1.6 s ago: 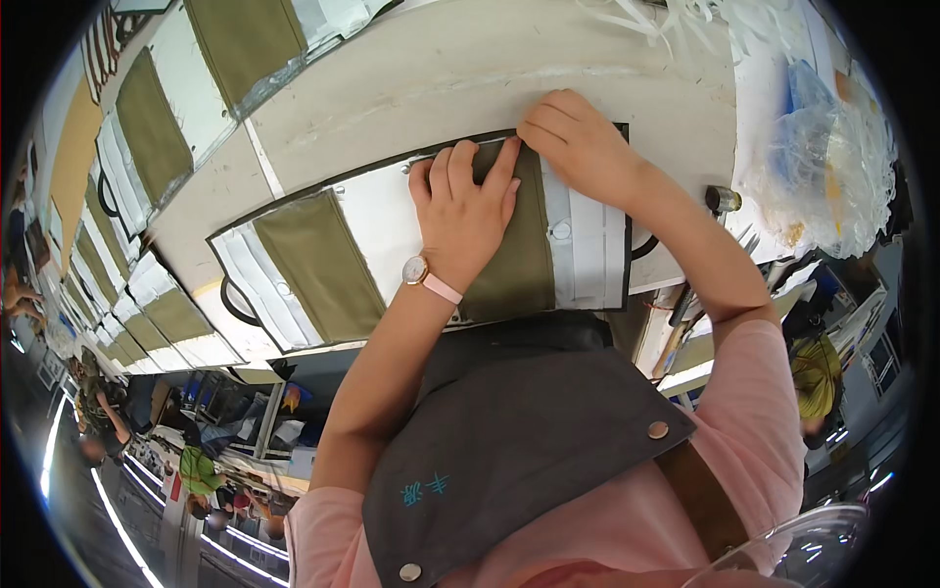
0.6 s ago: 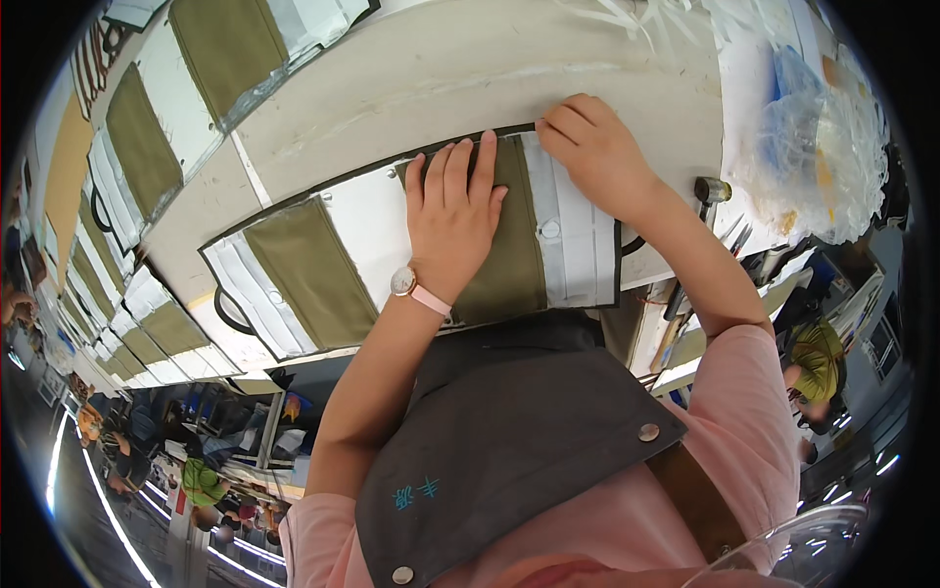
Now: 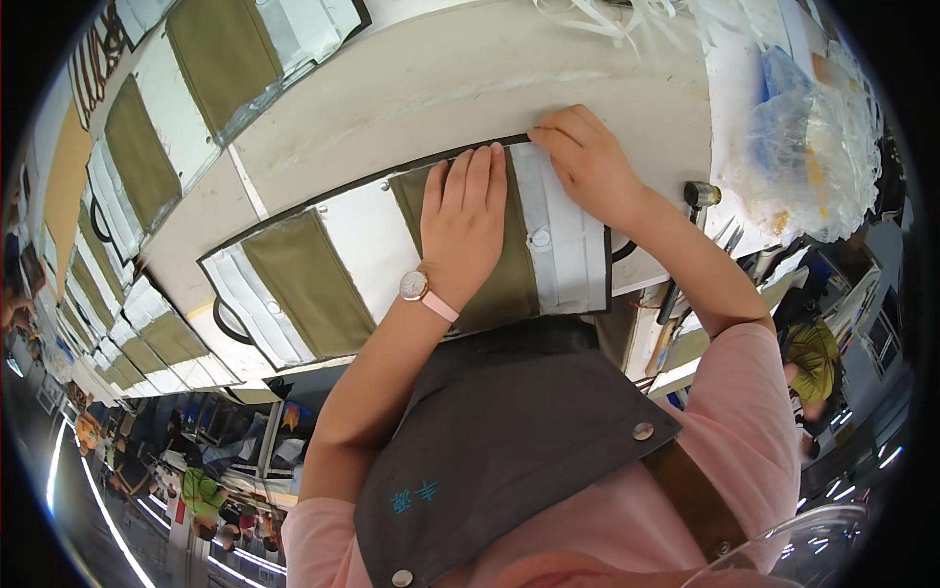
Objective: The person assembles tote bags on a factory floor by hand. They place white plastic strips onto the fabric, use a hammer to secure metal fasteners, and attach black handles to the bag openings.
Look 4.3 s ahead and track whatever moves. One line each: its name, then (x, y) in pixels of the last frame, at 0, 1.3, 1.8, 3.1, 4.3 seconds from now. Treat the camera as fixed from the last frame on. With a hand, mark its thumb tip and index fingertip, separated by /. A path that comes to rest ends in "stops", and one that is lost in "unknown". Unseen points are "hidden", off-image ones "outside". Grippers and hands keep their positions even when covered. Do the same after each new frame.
dark olive tote bag panel with white-striped inside: (376, 253) (386, 247) (393, 235) (396, 265) (396, 265)
small hammer with black handle: (686, 247) (686, 247) (686, 210) (615, 224) (638, 172)
left hand: (492, 189)/(501, 151) (436, 206)/(430, 166) (375, 230)/(348, 194) (390, 238)/(366, 204) (383, 223)/(368, 183)
right hand: (553, 154)/(539, 135) (603, 197)/(604, 186) (676, 191)/(686, 181) (608, 192)/(597, 196) (625, 151)/(626, 175)

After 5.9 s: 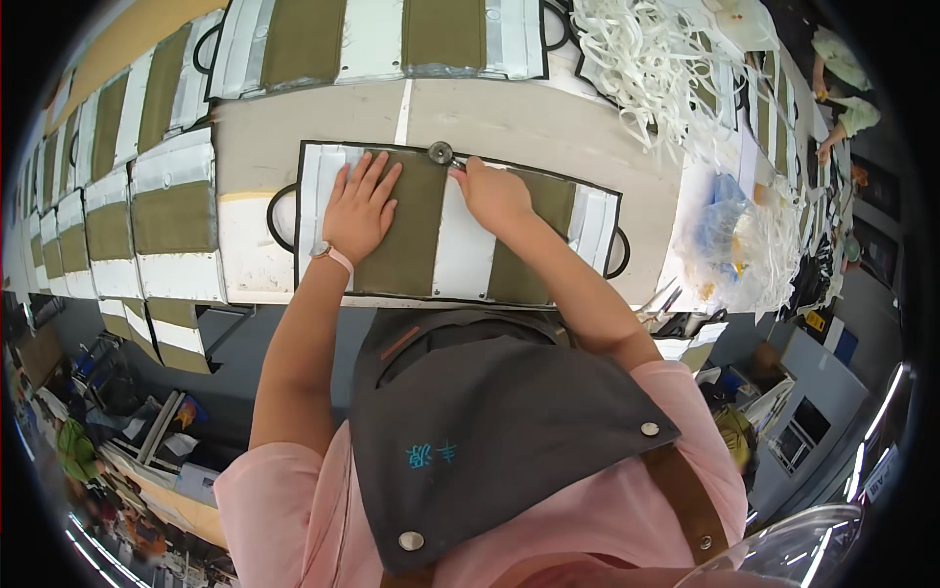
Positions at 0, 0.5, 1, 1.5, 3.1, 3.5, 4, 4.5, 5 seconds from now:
dark olive tote bag panel with white-striped inside: (464, 235) (464, 235) (464, 235) (464, 235) (521, 271) (486, 216) (467, 199) stops
small hammer with black handle: (473, 171) (444, 157) (355, 141) (513, 170) (641, 277) stops
left hand: (390, 199)/(397, 166) (389, 196)/(389, 164) (382, 199)/(382, 181) (347, 199)/(349, 177) (211, 193)/(212, 135) (319, 188)/(307, 162) (270, 197)/(284, 159) (404, 249)/(404, 211) (421, 232)/(414, 189)
right hand: (458, 170)/(477, 182) (435, 155)/(455, 171) (350, 144)/(377, 147) (488, 159)/(503, 168) (723, 301)/(726, 241) (637, 243)/(634, 237) (639, 223)/(632, 217) (506, 265)/(502, 236) (559, 175)/(591, 155)

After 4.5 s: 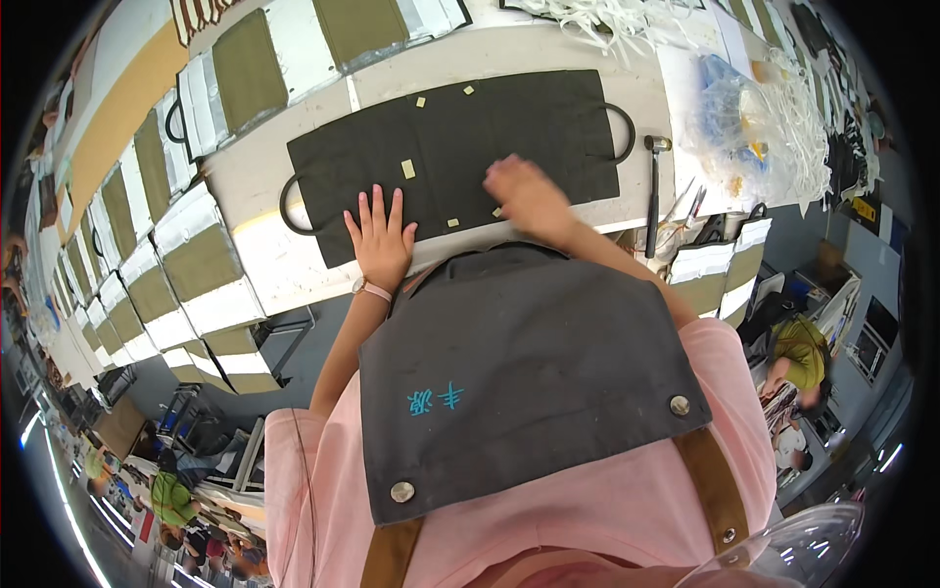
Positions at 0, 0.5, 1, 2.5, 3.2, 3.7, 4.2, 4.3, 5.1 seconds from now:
dark olive tote bag panel with white-striped inside: (448, 157) (448, 157) (448, 157) (308, 244) (282, 245) (279, 236) (286, 241) (285, 241) (273, 247)
left hand: (407, 224)/(393, 190) (415, 203)/(394, 168) (377, 147)/(350, 116) (345, 337)/(339, 333) (229, 237)/(220, 227) (216, 163)/(202, 167) (173, 181)/(179, 180) (166, 188)/(172, 188) (169, 210)/(165, 211)
right hand: (510, 210)/(496, 183) (532, 108)/(555, 78) (490, 107)/(511, 67) (235, 88)/(232, 78) (253, 140)/(254, 136) (312, 186)/(294, 182) (323, 190)/(304, 187) (322, 191)/(303, 189) (283, 167)/(267, 153)

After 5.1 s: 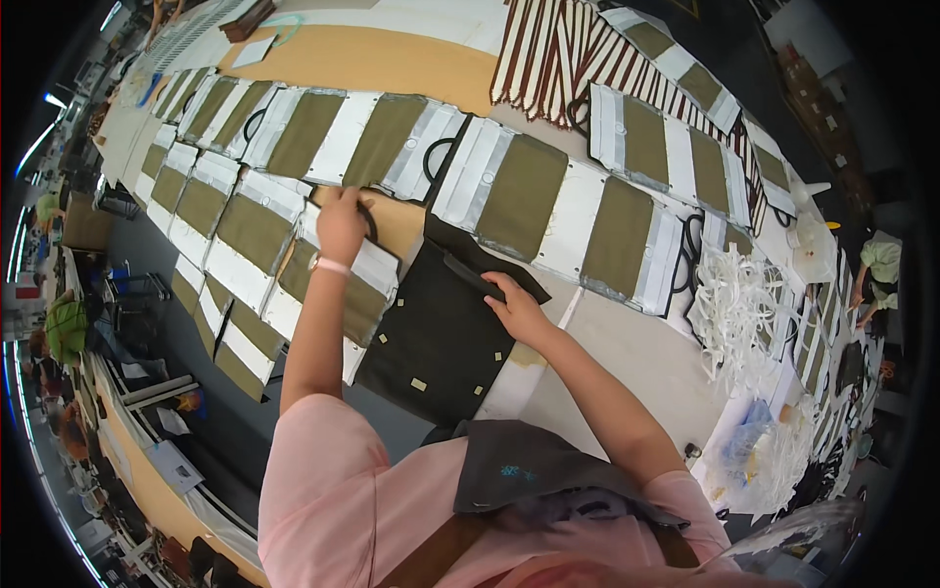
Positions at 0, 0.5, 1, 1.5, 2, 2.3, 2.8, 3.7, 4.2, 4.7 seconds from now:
dark olive tote bag panel with white-striped inside: (438, 353) (417, 356) (379, 321) (394, 323) (386, 324) stops
small hammer with black handle: (689, 454) (689, 454) (689, 454) (689, 454) (689, 454) (689, 454) (689, 454) (689, 454) (668, 459) (684, 472)
dark olive tote bag panel with white-striped inside: (316, 301) (269, 400) (265, 498) (276, 551) (283, 513) (278, 540) (405, 480) (626, 433) (555, 372) (557, 376)
left hand: (361, 206)/(357, 202) (173, 461)/(166, 446) outside/(183, 587) outside/(193, 585) outside outside unknown
right hand: (490, 300)/(486, 276) (474, 268)/(470, 256) (441, 201)/(436, 195) (463, 240)/(475, 222) (458, 233)/(472, 218) (467, 324)/(467, 305) (496, 385)/(450, 380) (715, 455)/(713, 444) (664, 462)/(678, 451) (678, 457)/(688, 450)

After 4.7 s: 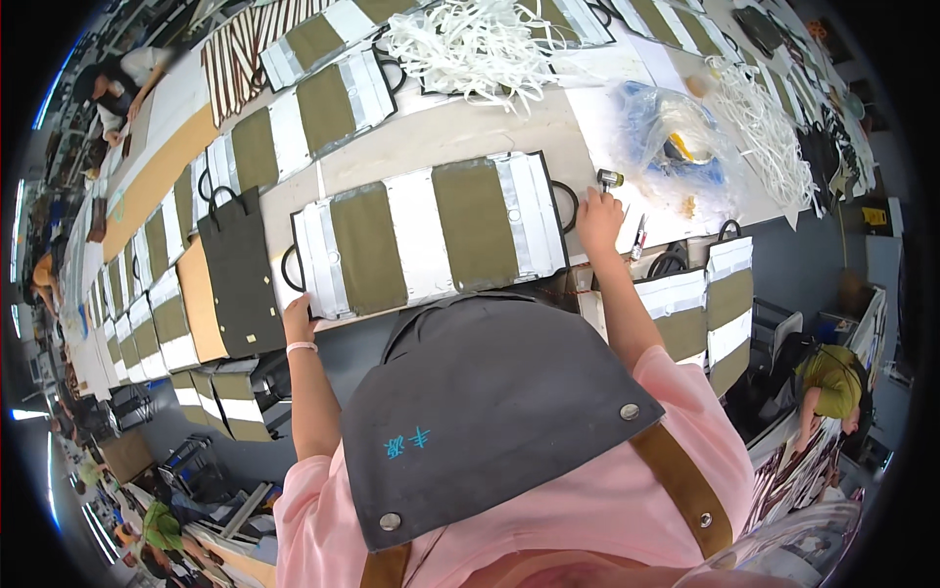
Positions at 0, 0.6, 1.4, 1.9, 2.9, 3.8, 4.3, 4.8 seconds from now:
dark olive tote bag panel with white-striped inside: (420, 235) (429, 218) stops
long white plastic strip: hidden hidden hidden (431, 96) (453, 69) (685, 48) (479, 134) (405, 232)
left hand: (308, 292)/(311, 291) (312, 283)/(313, 283) (309, 280)/(292, 261) (412, 112)/(414, 98) (407, 70)/(412, 71) (475, 95)/(461, 75) (473, 157)/(496, 137) (300, 251)/(312, 239)
right hand: (589, 203)/(592, 189) (579, 177)/(577, 165) (562, 135)/(562, 126) (446, 101)/(445, 100) (466, 46)/(463, 51) (754, 62)/(745, 56) (504, 133)/(497, 143) (505, 215)/(509, 222)

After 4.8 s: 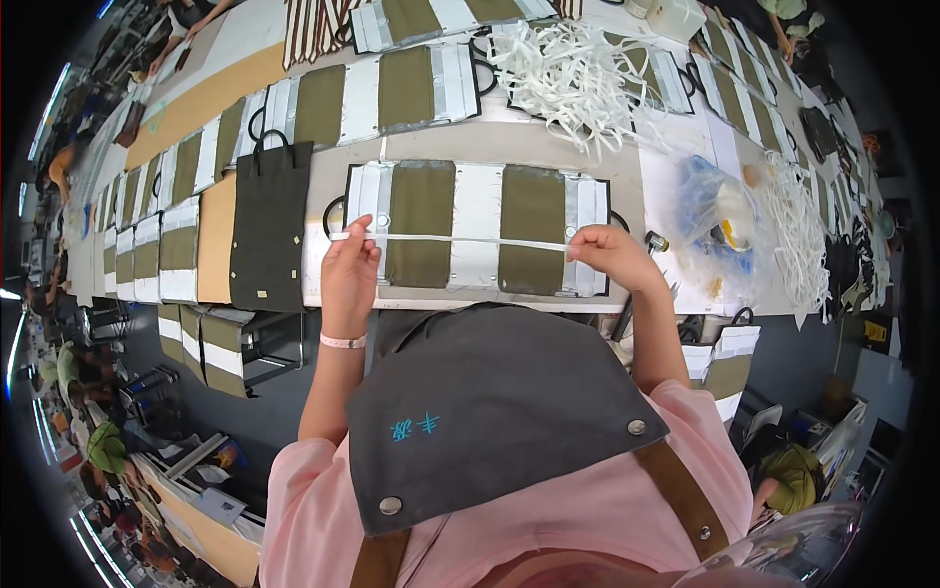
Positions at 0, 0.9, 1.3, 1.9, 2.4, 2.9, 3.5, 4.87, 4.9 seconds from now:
long white plastic strip: (470, 240) (497, 210) (547, 219) (599, 231) (489, 264) (424, 284) (494, 254) (484, 219) (486, 218)
left hand: (356, 226)/(369, 218) (321, 222)/(330, 216) (356, 213)/(363, 213) (424, 196)/(427, 203) (354, 262)/(363, 265) (240, 303)/(247, 300) (358, 247)/(359, 249) (374, 207)/(373, 210) (376, 205)/(375, 208)
right hand: (568, 252)/(568, 259) (633, 212)/(630, 214) (694, 232)/(690, 238) (740, 277)/(734, 279) (651, 270)/(651, 279) (554, 235)/(555, 243) (595, 259)/(598, 263) (589, 225)/(592, 228) (588, 224)/(592, 228)

